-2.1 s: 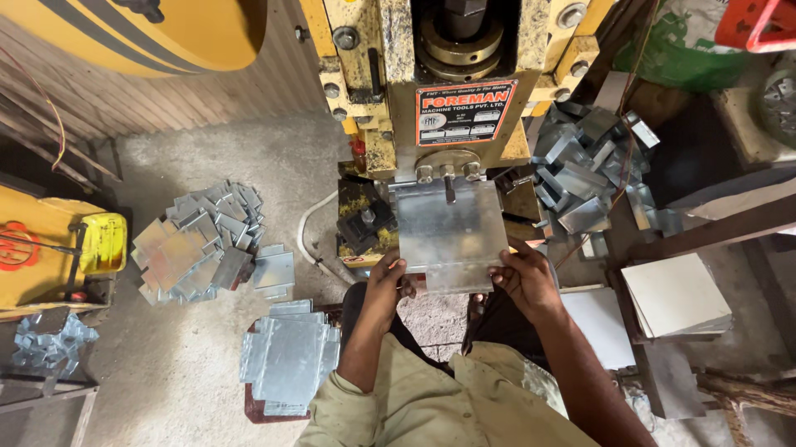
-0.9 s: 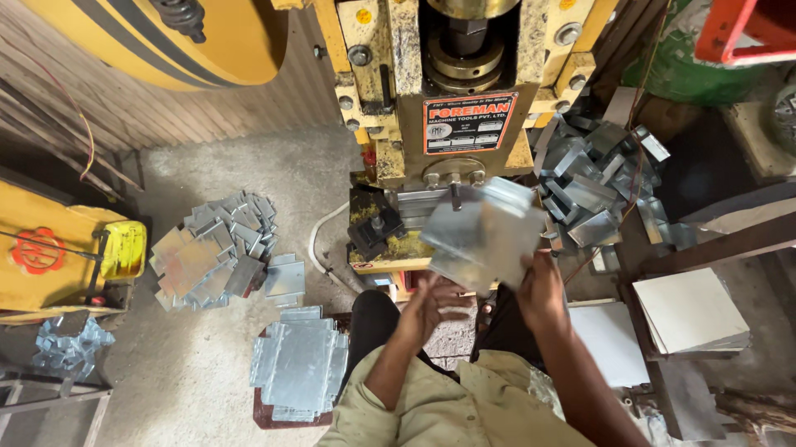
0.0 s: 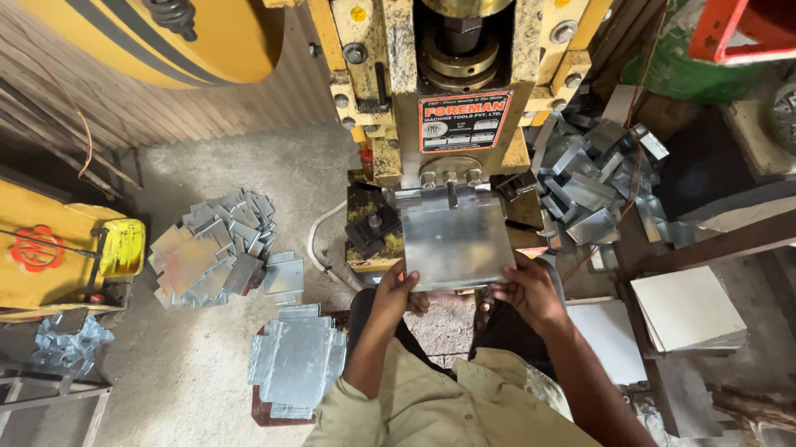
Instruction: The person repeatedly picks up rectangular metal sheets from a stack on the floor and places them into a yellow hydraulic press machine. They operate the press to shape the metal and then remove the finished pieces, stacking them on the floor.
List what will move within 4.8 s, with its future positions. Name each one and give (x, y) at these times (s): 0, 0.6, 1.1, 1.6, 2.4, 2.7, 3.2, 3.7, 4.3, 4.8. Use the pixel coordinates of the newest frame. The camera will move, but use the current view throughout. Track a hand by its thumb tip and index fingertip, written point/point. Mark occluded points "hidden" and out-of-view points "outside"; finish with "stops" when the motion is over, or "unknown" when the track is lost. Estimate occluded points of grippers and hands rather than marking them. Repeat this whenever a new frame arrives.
notched metal sheet: (455, 241) (454, 235) (452, 224) (456, 232) (449, 229) (454, 213) (461, 231) (467, 243) (449, 213) (453, 212)
left hand: (416, 275)/(413, 261) (397, 261)/(415, 263) (397, 255)/(440, 269) (429, 270)/(431, 260) (419, 288)/(429, 277) (443, 296)/(451, 286) (472, 257)/(486, 274) (406, 263)/(428, 255) (415, 247)/(402, 226) (423, 245)/(397, 231)
right hand: (509, 267)/(500, 257) (526, 246)/(498, 248) (512, 225)/(500, 225) (476, 273)/(471, 270) (460, 266)/(453, 270) (469, 271)/(464, 265) (533, 259)/(505, 258) (510, 255)/(510, 229) (477, 241)/(491, 212) (481, 243)/(507, 215)

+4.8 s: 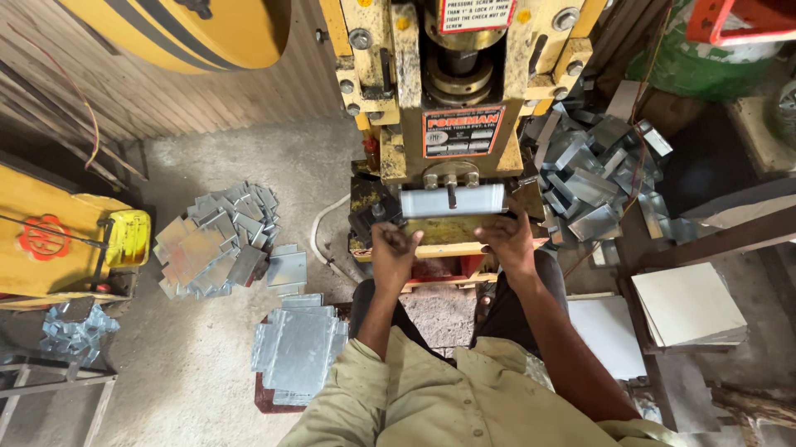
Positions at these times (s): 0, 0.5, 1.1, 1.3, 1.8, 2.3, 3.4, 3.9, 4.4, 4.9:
notched metal sheet: (451, 201) (434, 237) hidden hidden hidden hidden hidden hidden hidden hidden
notched metal sheet: (300, 349) (300, 349) (289, 362) (290, 361) (291, 379) (276, 335) (446, 231) (448, 229) (466, 223) (449, 235)
left hand: (422, 234)/(397, 221) (416, 283)/(386, 245) (344, 352)/(338, 329) (343, 356)/(338, 333) (315, 381)/(303, 371) (269, 360)/(264, 361) (402, 261)/(409, 253) (383, 244)/(411, 252) (399, 256)/(436, 253) (428, 269)/(433, 263)
right hand: (480, 232)/(506, 204) (489, 230)/(478, 228) (624, 208)/(614, 214) (605, 211)/(589, 228) (566, 230)/(548, 242) (505, 255)/(494, 260) (495, 250)/(499, 228) (518, 230)/(498, 229) (518, 229)/(510, 222) (512, 262)/(515, 245)

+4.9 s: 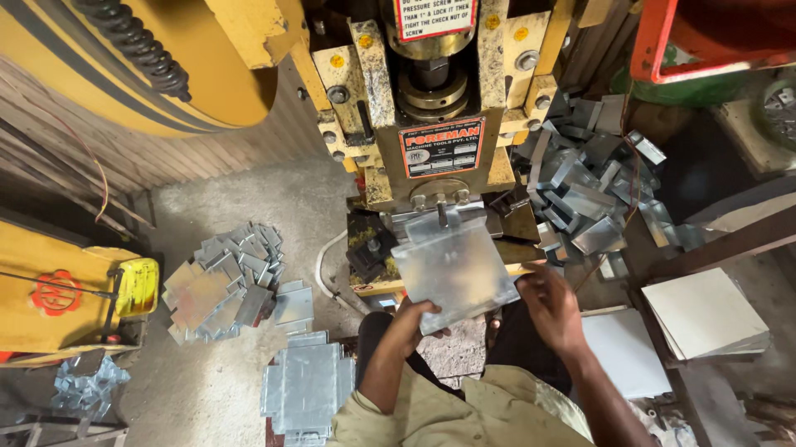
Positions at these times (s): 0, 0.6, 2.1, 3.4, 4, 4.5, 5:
notched metal sheet: (453, 271) (454, 269) (459, 244) (447, 233) (455, 249) (448, 236) (447, 237)
left hand: (436, 305)/(440, 298) (414, 310)/(419, 303) (425, 285)/(433, 278) (451, 246)/(465, 264) (407, 278)/(415, 262) (420, 269)/(402, 245) (422, 272)/(397, 249)
right hand: (518, 294)/(520, 277) (508, 285)/(503, 272) (485, 283)/(476, 281) (499, 272)/(478, 280) (487, 268)/(503, 241) (472, 265)/(490, 230) (474, 265)/(492, 238)

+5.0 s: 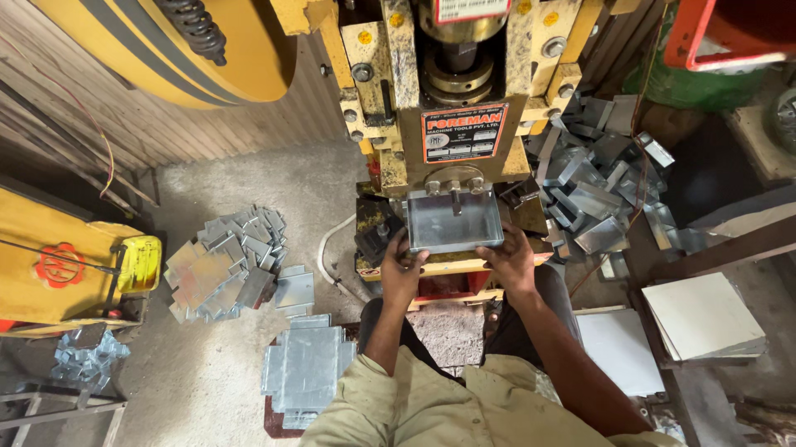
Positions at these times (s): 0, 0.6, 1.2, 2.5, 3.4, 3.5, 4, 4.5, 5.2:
notched metal sheet: (454, 221) (450, 217) (599, 144) hidden hidden hidden hidden hidden hidden
notched metal sheet: (308, 369) (308, 369) (308, 369) (274, 332) (461, 254) (460, 249) (459, 244) (460, 238) (470, 249)
left hand: (427, 255)/(403, 231) (430, 265)/(407, 237) (369, 355)/(365, 342) (274, 367)/(272, 371) (422, 289)/(424, 280) (419, 279)/(420, 271) (401, 265)/(418, 278) (393, 258)/(425, 272) (433, 281)/(431, 269)
right hand: (479, 250)/(499, 224) (499, 234)/(499, 217) (644, 219)/(611, 215) (454, 305)/(439, 309) (518, 277)/(510, 265) (515, 270)/(512, 253) (523, 257)/(507, 249) (513, 231)/(503, 230) (523, 266)/(527, 254)

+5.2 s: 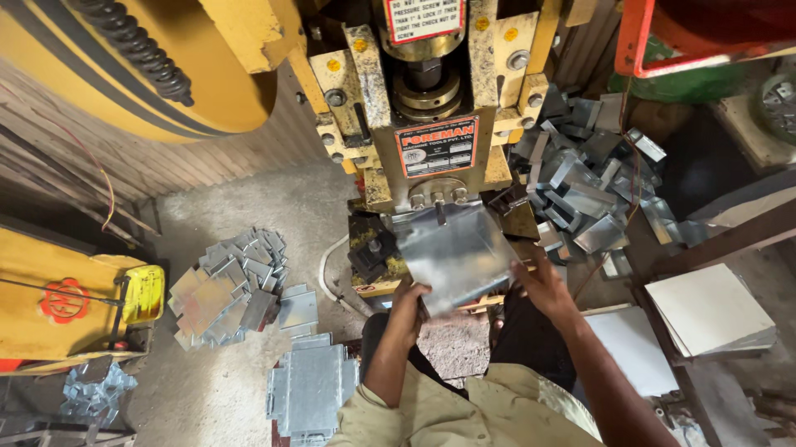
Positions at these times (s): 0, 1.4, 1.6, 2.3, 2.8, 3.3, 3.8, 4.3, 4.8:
notched metal sheet: (455, 256) (450, 237) (459, 234) (450, 245) (446, 251) (448, 244) (445, 243) (446, 244) (443, 229)
left hand: (427, 288)/(425, 276) (392, 272)/(426, 274) (416, 275)/(443, 281) (433, 287)/(430, 277) (420, 292)/(413, 281) (417, 285)/(413, 268) (411, 282)/(405, 266) (451, 314)/(459, 305) (457, 246)/(471, 261)
right hand: (515, 267)/(519, 255) (508, 226)/(496, 229) (512, 237)/(508, 235) (471, 291)/(463, 294) (479, 287)/(473, 287) (481, 280)/(485, 266) (475, 279)/(477, 270) (476, 278)/(483, 268) (512, 257)/(495, 260)

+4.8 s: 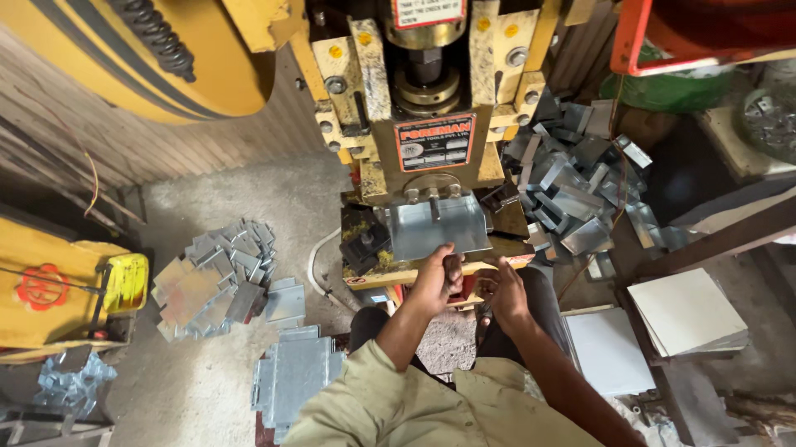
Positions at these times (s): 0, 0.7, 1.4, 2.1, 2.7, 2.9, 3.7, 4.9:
notched metal sheet: (438, 227) (440, 230) (439, 227) (459, 261) (546, 151) hidden hidden hidden
notched metal sheet: (297, 382) (297, 382) (297, 382) (297, 382) (297, 382) (278, 392) (279, 385) (415, 294)
left hand: (451, 244)/(464, 260) (419, 266)/(400, 245) (412, 259)/(387, 244) (441, 318)/(419, 272) (363, 344)/(355, 323) (340, 360)/(331, 337) (285, 414)/(256, 433) (380, 304)/(386, 298)
right hand: (505, 259)/(487, 261) (459, 265)/(488, 231) (467, 253)/(488, 228) (514, 263)/(500, 258) (584, 214)/(549, 218) (498, 277)/(486, 288) (435, 312)/(423, 323) (490, 305)/(475, 314)

